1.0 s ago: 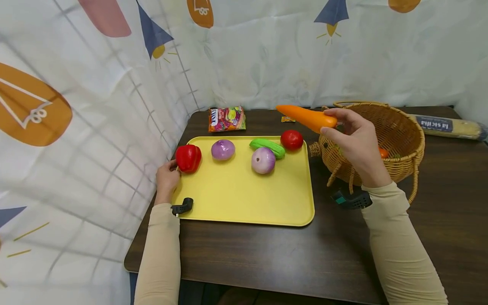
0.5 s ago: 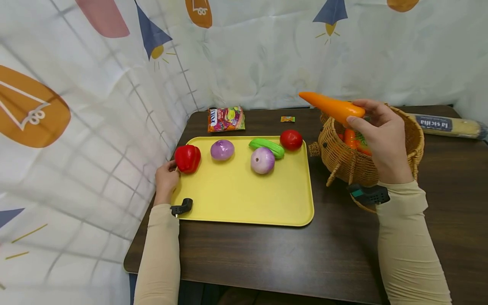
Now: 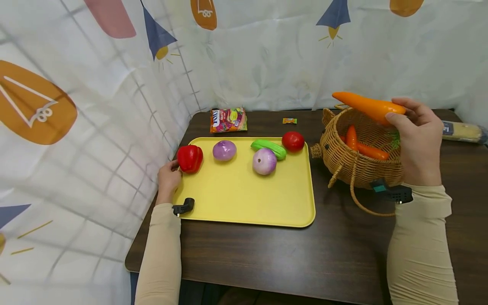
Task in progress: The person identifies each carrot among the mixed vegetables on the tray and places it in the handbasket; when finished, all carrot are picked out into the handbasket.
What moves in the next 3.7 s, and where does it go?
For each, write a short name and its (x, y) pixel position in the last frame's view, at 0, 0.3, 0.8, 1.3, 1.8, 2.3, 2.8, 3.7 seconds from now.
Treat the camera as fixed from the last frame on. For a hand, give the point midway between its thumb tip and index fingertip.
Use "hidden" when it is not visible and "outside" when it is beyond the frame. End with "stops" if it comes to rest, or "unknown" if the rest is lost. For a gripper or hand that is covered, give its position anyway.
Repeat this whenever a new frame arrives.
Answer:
large orange carrot: (371, 108) (385, 109) (391, 118) (380, 119) (373, 121) (366, 146) stops
right hand: (387, 105) (402, 104) (407, 113) (390, 116) (380, 117) (375, 118) (375, 111) (351, 112)

